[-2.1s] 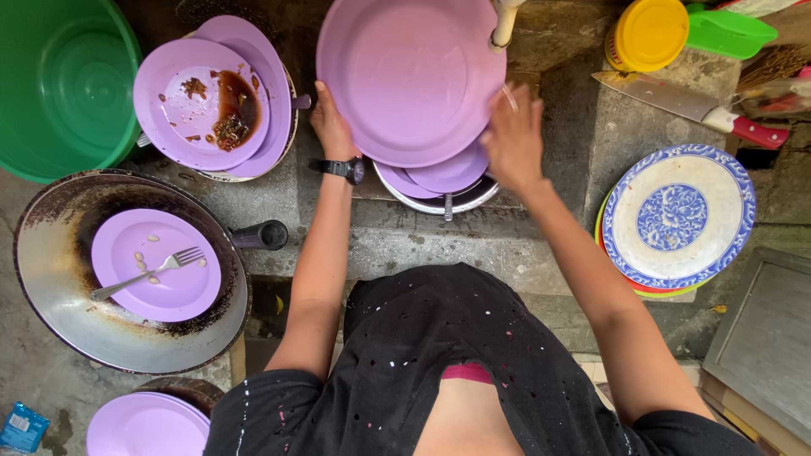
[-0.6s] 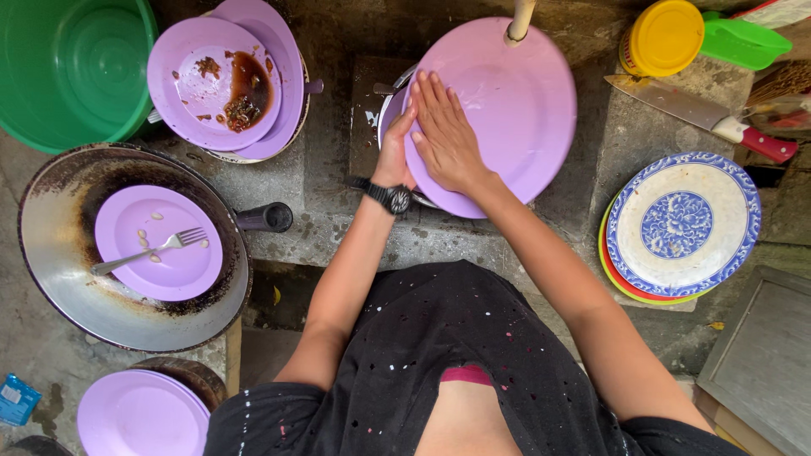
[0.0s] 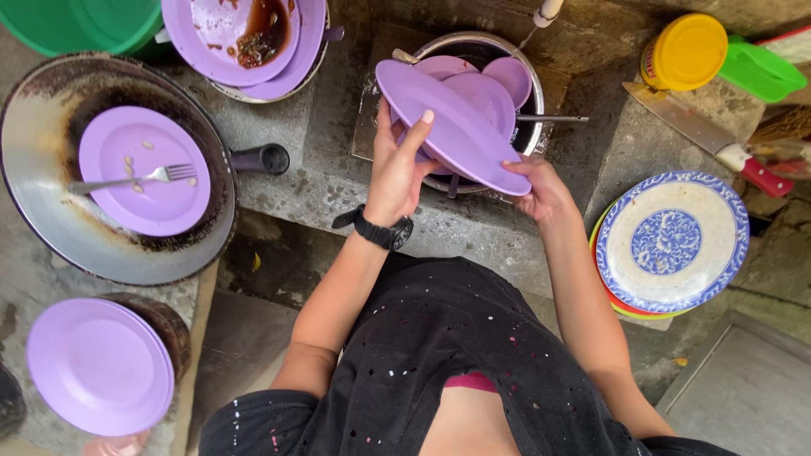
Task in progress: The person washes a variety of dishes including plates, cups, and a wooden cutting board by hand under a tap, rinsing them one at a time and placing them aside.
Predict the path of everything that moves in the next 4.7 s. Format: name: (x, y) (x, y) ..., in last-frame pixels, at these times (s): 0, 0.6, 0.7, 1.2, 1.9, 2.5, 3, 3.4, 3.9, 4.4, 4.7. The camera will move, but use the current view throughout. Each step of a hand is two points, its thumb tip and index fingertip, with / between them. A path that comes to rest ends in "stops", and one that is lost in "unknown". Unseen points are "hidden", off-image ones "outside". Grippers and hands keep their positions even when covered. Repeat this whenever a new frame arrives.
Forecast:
large purple plate: (451, 128) (393, 141) (333, 166) (103, 352) (93, 355) stops
red plate with green rim: (623, 308) (623, 308) (623, 308) (623, 308) (623, 308) (623, 308) (623, 308) (623, 308) (623, 308) (623, 308) (631, 284)
deep purple plate: (440, 66) (440, 66) (440, 66) (440, 66) (440, 66) (440, 66) (440, 66) (419, 95) (452, 45) (485, 107) (480, 101)
small purple plate: (484, 101) (484, 101) (484, 101) (484, 101) (484, 101) (484, 101) (484, 101) (499, 114) (502, 113) hidden hidden
left hand: (426, 118)/(395, 87) (327, 227)/(282, 198) (285, 258)/(224, 239) (130, 418)/(83, 443) (93, 389)/(41, 401) (340, 251)/(343, 231) (522, 199)/(529, 178) (410, 117)/(393, 83) (421, 63)/(429, 31) (463, 92)/(456, 55) (597, 197)/(598, 174)
right hand: (505, 164)/(496, 157) (475, 168)/(500, 114) (418, 180)/(432, 122) (147, 340)/(123, 289) (122, 329)/(124, 308) (378, 237)/(389, 255) (615, 224)/(630, 216) (501, 146)/(526, 117) (563, 155)/(572, 137) (678, 271)/(740, 295) (678, 270)/(725, 288)

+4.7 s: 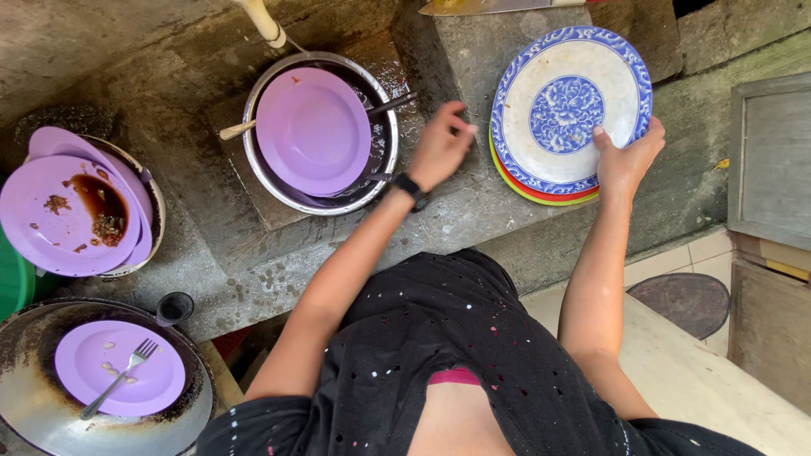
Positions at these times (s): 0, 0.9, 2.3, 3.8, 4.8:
blue and white patterned plate: (569, 111) (346, 116) (325, 115) (332, 131) (314, 83)
red plate with green rim: (539, 194) (248, 152) (256, 140) stops
left hand: (471, 131)/(460, 108) (266, 158)/(252, 148) (245, 135)/(279, 129) (307, 133)/(339, 134) (257, 135)/(259, 118)
right hand: (597, 132)/(650, 118) (383, 93)/(397, 75) (283, 69)/(268, 32) (357, 121)/(347, 107) (272, 163)/(244, 134)

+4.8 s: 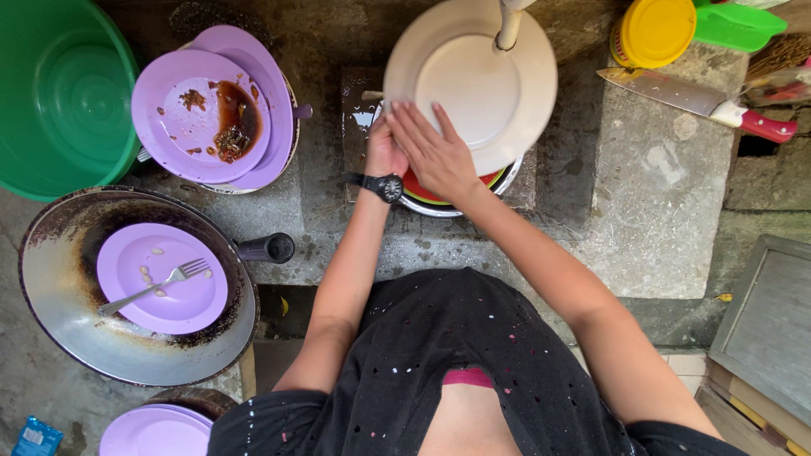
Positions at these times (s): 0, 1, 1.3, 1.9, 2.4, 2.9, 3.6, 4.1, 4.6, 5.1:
blue and white patterned plate: (470, 87) (467, 163) (486, 171) (455, 196) (385, 250) (182, 445) (182, 442) (175, 446) stops
red plate with green rim: (431, 191) (431, 191) (431, 191) (431, 191) (431, 191) (431, 191) (431, 191) (431, 191) (447, 112) (407, 126)
left hand: (394, 111)/(401, 97) (435, 122)/(439, 113) (420, 156)/(427, 133) (396, 224)/(371, 202) (318, 301)/(314, 287) outside outside (262, 347)/(241, 346) (422, 165)/(387, 143) (386, 150)/(367, 111)
right hand: (409, 145)/(401, 109) (507, 197)/(501, 183) (533, 204)/(520, 203) (520, 190)/(516, 164) (440, 260)/(431, 221) (180, 438)/(170, 417) (176, 421)/(166, 411) (357, 245)/(364, 241) (501, 123)/(514, 107) (503, 113)/(498, 104)

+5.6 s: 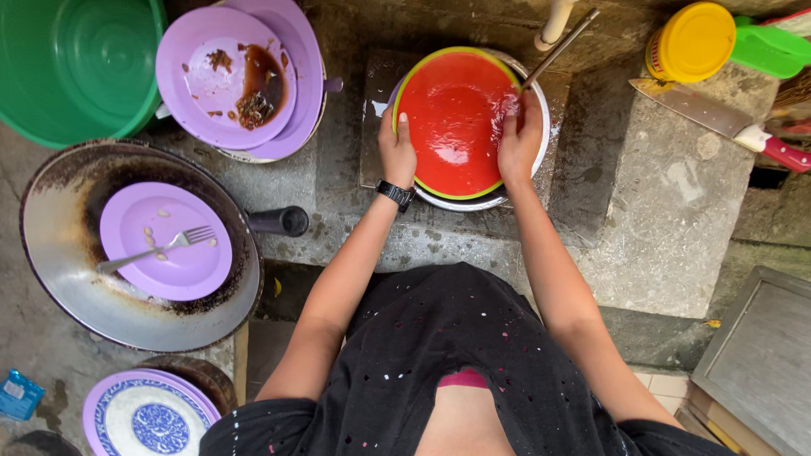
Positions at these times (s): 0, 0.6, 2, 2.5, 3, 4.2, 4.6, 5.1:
red plate with green rim: (457, 123) (467, 88) (437, 118) (436, 131) (475, 135) (485, 94) (429, 125) (444, 137)
deep purple plate: (474, 142) (505, 114) stops
left hand: (405, 113)/(406, 99) (388, 86)/(407, 85) (401, 108)/(388, 62) (393, 122)/(382, 88) (415, 118)/(419, 110) (442, 119)/(414, 92) (398, 129)/(380, 88) (420, 124)/(406, 97)
right hand: (511, 110)/(525, 89) (490, 139)/(485, 118) (530, 111)/(515, 96) (522, 103)/(514, 96) (428, 82)/(432, 43) (531, 143)/(523, 141) (533, 121)/(519, 109) (524, 116)/(514, 98)

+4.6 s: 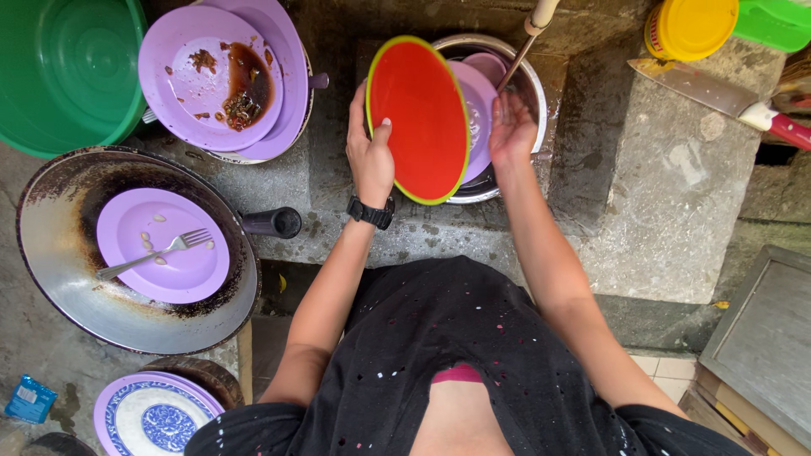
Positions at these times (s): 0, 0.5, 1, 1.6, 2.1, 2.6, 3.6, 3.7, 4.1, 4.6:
red plate with green rim: (418, 119) (434, 130) (457, 121) (417, 123) (440, 126) (433, 122) (505, 127) (501, 122) (270, 271) (161, 434)
left hand: (385, 125)/(365, 83) (407, 119)/(393, 92) (409, 103)/(404, 85) (388, 106)/(380, 79) (407, 99)/(400, 78) (390, 118)/(377, 88) (443, 151)/(418, 117) (424, 164)/(394, 133) (245, 359)/(236, 339) outside
right hand: (528, 109)/(513, 97) (518, 105)/(507, 86) (425, 89)/(437, 44) (523, 119)/(514, 102) (434, 88)/(439, 54) (499, 77)/(497, 65) (579, 126)/(629, 95) (577, 127)/(628, 94) (331, 239)/(336, 219) (183, 393)/(158, 375)

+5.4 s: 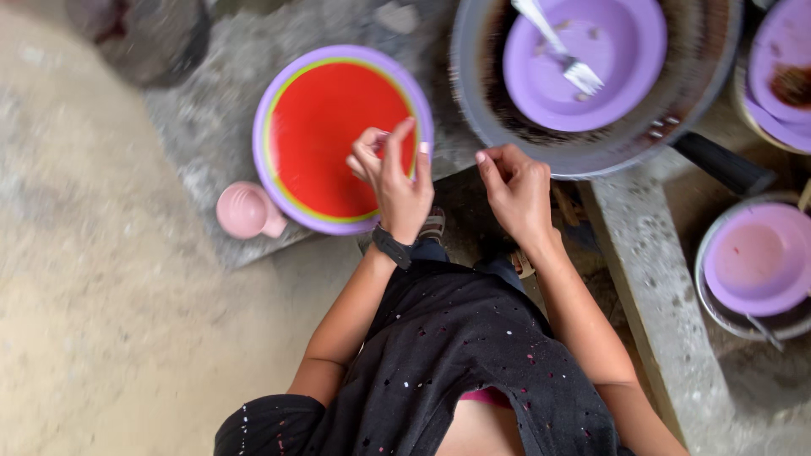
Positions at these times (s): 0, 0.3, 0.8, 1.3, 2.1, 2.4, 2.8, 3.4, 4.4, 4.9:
deep purple plate: (760, 258) (760, 258) (761, 253) (751, 277) (788, 247) (776, 234) (805, 272) outside outside outside
stained deep purple plate: (658, 81) (658, 81) (658, 81) (658, 81) (658, 81) (658, 81) (658, 81) (658, 81) outside (686, 266)
left hand: (424, 147)/(408, 122) (634, 199)/(646, 182) (733, 271)/(771, 248) (735, 234)/(738, 211) (792, 226)/outside (774, 216)/(796, 199) (766, 232)/(802, 243) outside outside/(808, 190) (803, 233)/outside
right hand: (481, 155)/(485, 160) (634, 221)/(630, 221) (763, 293)/(801, 301) outside (764, 263)/(803, 254) (763, 275)/(766, 265) outside outside outside outside

